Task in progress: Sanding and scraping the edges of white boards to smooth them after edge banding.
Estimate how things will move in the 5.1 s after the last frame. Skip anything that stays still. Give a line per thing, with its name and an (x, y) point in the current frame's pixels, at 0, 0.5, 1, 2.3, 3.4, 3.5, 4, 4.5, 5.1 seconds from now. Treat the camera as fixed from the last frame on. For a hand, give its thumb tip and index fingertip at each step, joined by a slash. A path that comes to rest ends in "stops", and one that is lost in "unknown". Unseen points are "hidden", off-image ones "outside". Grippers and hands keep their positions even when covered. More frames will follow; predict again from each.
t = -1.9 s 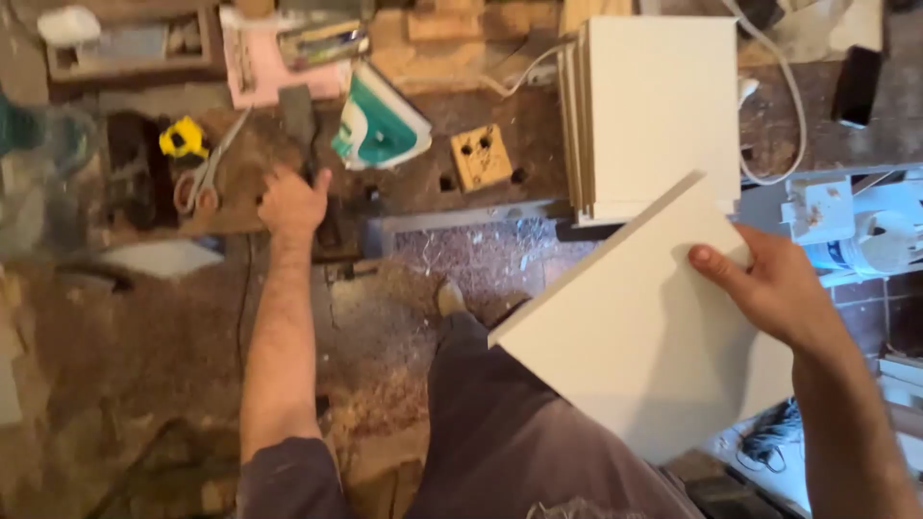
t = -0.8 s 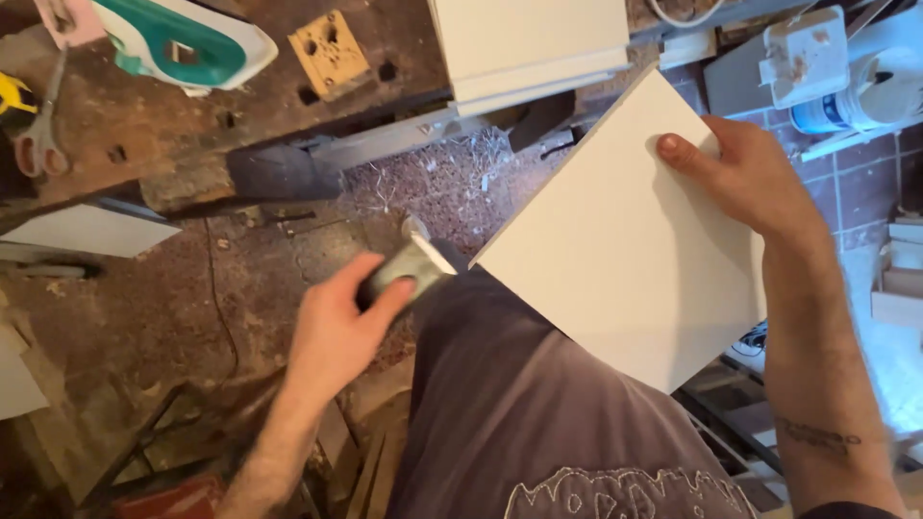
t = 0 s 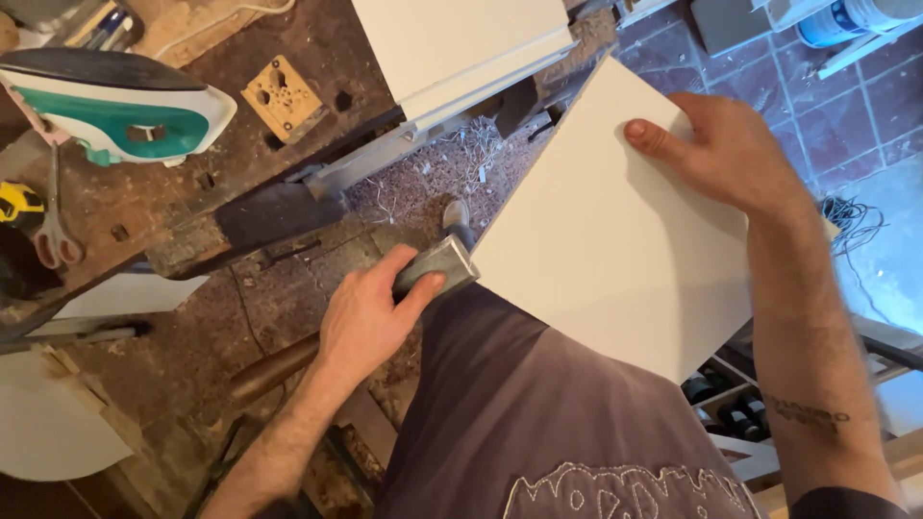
white edge-banded board: (627, 231) (597, 223) (605, 236) (621, 238) (627, 212) (634, 210) (649, 222) (577, 221) (579, 224)
wide chisel with wooden handle: (411, 281) (429, 202) (469, 34) (438, 226) (414, 149) (410, 146) (438, 214) (517, 236) (527, 236)
left hand: (437, 278)/(416, 269) (457, 193)/(432, 194) (500, 34)/(486, 46) (465, 253)/(475, 224) (452, 179)/(431, 155) (435, 164)/(419, 161) (466, 234)/(447, 242) (535, 252)/(555, 219) (543, 243)/(562, 216)
right hand: (633, 126)/(648, 136) (591, 115)/(637, 137) (576, 139)/(633, 146) (682, 144)/(689, 167) (685, 120)/(703, 145) (699, 124)/(720, 146) (682, 258)/(732, 229) (596, 271)/(623, 270) (592, 270)/(616, 251)

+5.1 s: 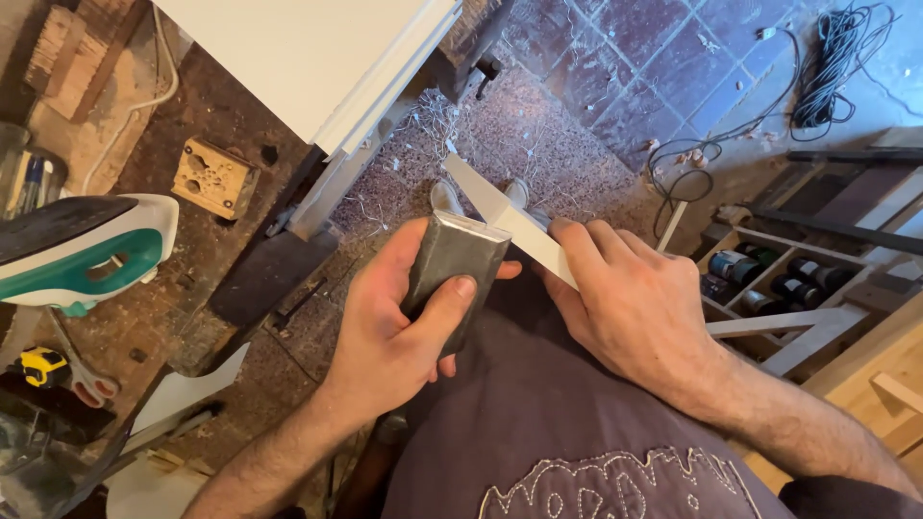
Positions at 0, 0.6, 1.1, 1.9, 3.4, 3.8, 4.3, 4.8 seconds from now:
white edge-banded board: (516, 223) (504, 226) (499, 231) (500, 244) (506, 239) (507, 223) (500, 219) (501, 216)
wide chisel with wooden handle: (444, 288) (431, 286) (437, 290) (415, 274) (425, 253) (408, 269) (428, 282) (437, 276)
left hand: (467, 284)/(479, 245) (456, 289)/(467, 273) (458, 299)/(481, 282) (470, 270)/(464, 250) (463, 249)/(459, 240) (421, 256)/(432, 248) (444, 268)/(462, 261) (456, 267)/(473, 262)
right hand: (547, 264)/(563, 238) (539, 275)/(548, 240) (530, 300)/(524, 247) (533, 288)/(534, 251) (534, 280)/(536, 245) (540, 280)/(541, 234) (534, 276)/(538, 230) (532, 274)/(537, 230)

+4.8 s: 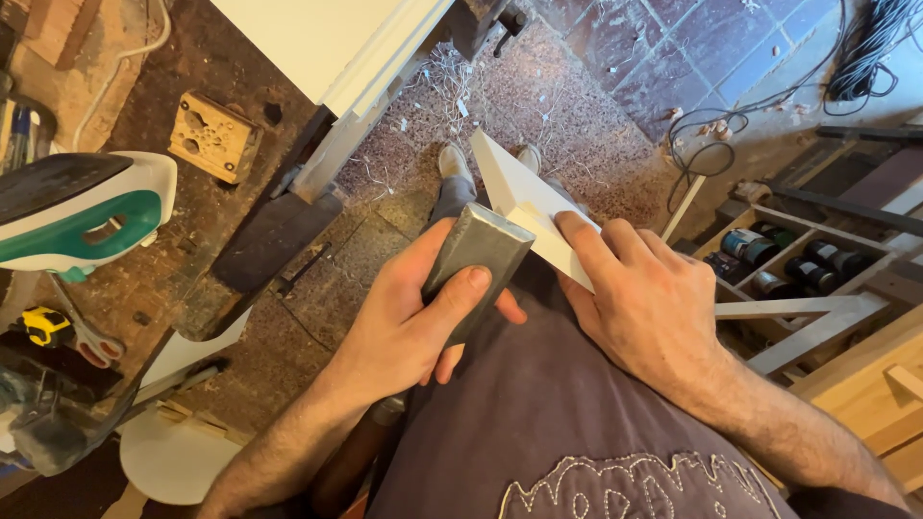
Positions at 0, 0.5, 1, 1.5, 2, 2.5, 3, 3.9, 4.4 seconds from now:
white edge-banded board: (531, 202) (535, 214) (535, 233) (583, 236) (615, 241) (616, 224) (670, 202) (659, 208) (643, 213)
wide chisel with wooden handle: (464, 274) (442, 245) (434, 182) (476, 172) (483, 179) (488, 177) (409, 331) (431, 323) (436, 293)
left hand: (488, 267)/(504, 258) (477, 266)/(500, 257) (487, 179)/(468, 182) (494, 216)/(474, 207) (508, 231)/(517, 117) (553, 235)/(512, 81) (413, 319)/(440, 296) (446, 305)/(449, 313) (453, 274)/(461, 292)
right hand: (561, 266)/(570, 219) (563, 278)/(565, 226) (564, 300)/(558, 242) (485, 346)/(531, 261) (844, 69)/(850, 98) (643, 63)/(671, 110) (773, 18)/(822, 91) (745, 34)/(822, 96) (683, 43)/(771, 84)

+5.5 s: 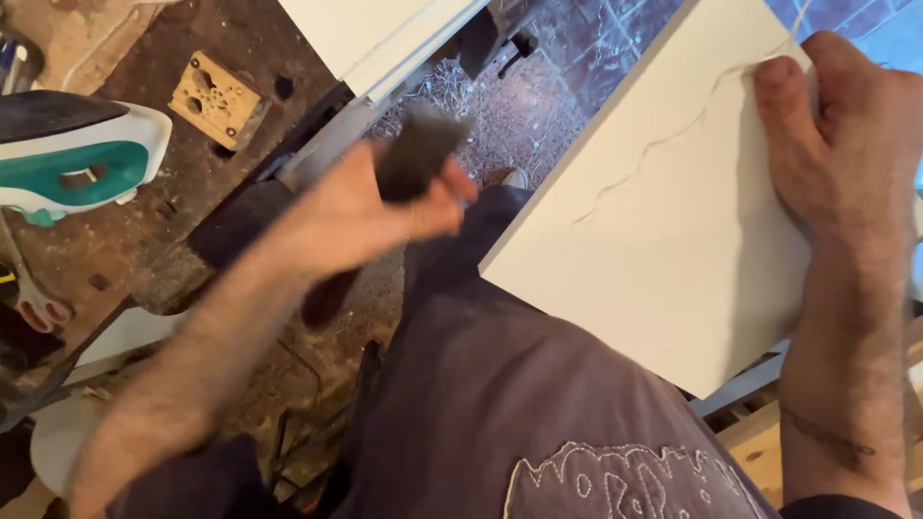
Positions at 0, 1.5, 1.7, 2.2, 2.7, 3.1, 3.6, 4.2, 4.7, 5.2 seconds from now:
white edge-banded board: (663, 209) (660, 208) (661, 207) (664, 209) (660, 216) (657, 220) (662, 222) (669, 231) (673, 224) (670, 219)
wide chisel with wooden handle: (407, 170) (451, 234) (451, 230) (454, 238) (474, 215) (488, 196) (475, 230) (512, 178) (524, 156) (519, 151)
left hand: (459, 215)/(464, 201) (469, 288)/(467, 288) (468, 278)/(466, 227) (473, 285)/(475, 245) (494, 268)/(486, 215) (512, 249)/(507, 211) (496, 281)/(498, 227) (542, 240)/(530, 200) (559, 215)/(552, 181) (551, 213)/(541, 172)
right hand: (770, 57)/(823, 123) (771, 46)/(805, 95) (783, 41)/(806, 96) (780, 47)/(810, 103) (790, 58)/(826, 117) (786, 72)/(809, 110) (798, 82)/(821, 127) (789, 97)/(828, 136) (799, 87)/(839, 124) (787, 91)/(841, 124)

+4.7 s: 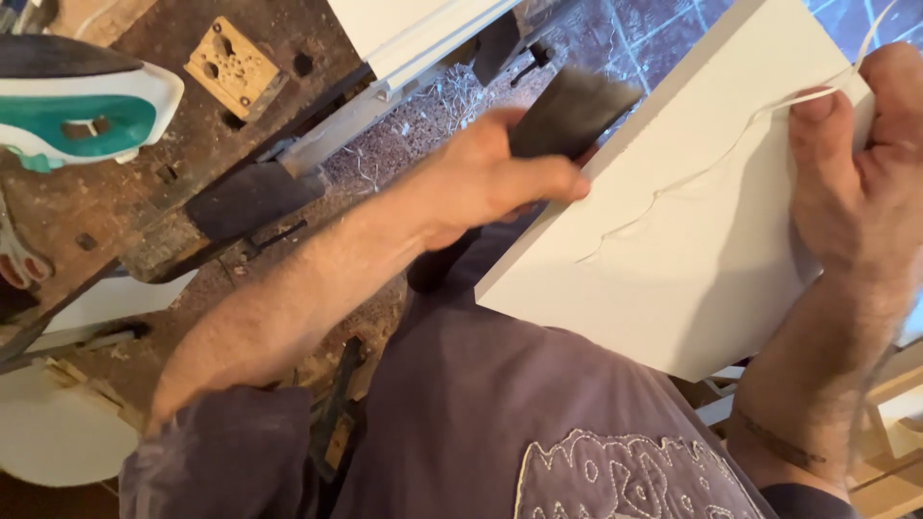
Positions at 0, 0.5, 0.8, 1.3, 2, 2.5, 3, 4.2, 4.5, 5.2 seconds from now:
white edge-banded board: (685, 216) (685, 209) (681, 204) (701, 194) (697, 190) (691, 199) (725, 195) (686, 192) (682, 195) (692, 191)
wide chisel with wooden handle: (552, 130) (549, 124) (569, 88) (530, 131) (597, 40) outside (527, 111) (503, 201) (528, 183) (488, 200)
left hand: (583, 188)/(574, 160) (576, 184)/(565, 150) (603, 151)/(581, 134) (578, 179)/(578, 163) (652, 88)/(634, 97) outside (565, 129)/(563, 97) (531, 202)/(497, 213) (557, 184)/(516, 197) (529, 223)/(529, 201)
right hand: (822, 88)/(855, 129) (813, 88)/(859, 126) (804, 89)/(852, 127) (839, 70)/(869, 128) (808, 76)/(860, 128) (796, 87)/(862, 128) (870, 68)/(860, 116) (806, 59)/(800, 87) (803, 70)/(806, 98) (853, 74)/(832, 37)

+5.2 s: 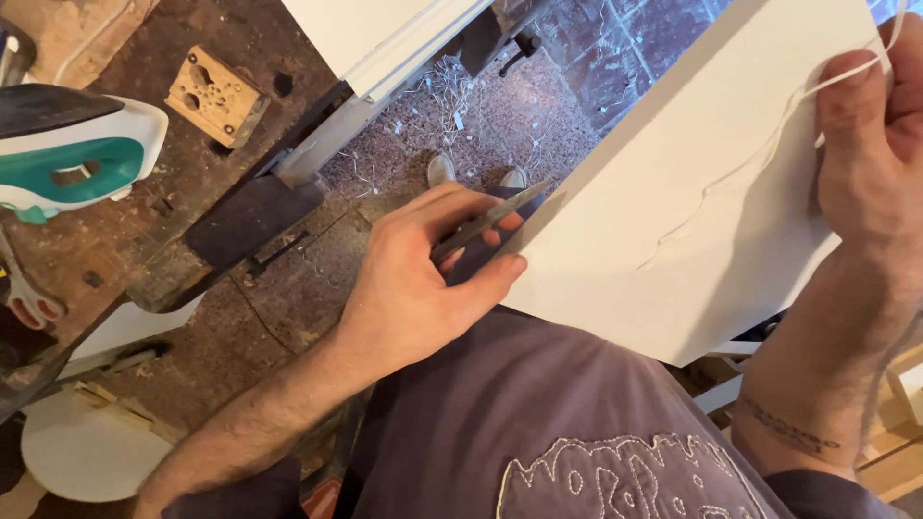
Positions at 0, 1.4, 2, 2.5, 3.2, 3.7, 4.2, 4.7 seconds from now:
white edge-banded board: (685, 195) (691, 178) (775, 249) (805, 87) (629, 182) (609, 184) (590, 192) (567, 198)
wide chisel with wooden handle: (469, 234) (429, 195) (407, 190) (408, 186) (632, 275) (613, 266) (590, 268) (578, 272)
left hand: (513, 254)/(511, 231) (499, 208)/(481, 198) (467, 192)/(466, 174) (443, 178)/(426, 170) (654, 288)/(664, 258) (637, 273)/(640, 246) (607, 272)/(613, 257) (594, 282)/(592, 282)
right hand: (848, 66)/(824, 22) outside/(844, 21) (830, 216)/(815, 200) (829, 171)/outside (657, 272)/(673, 262) (642, 271)/(666, 270) (624, 269)/(653, 277) (603, 285)/(630, 281)

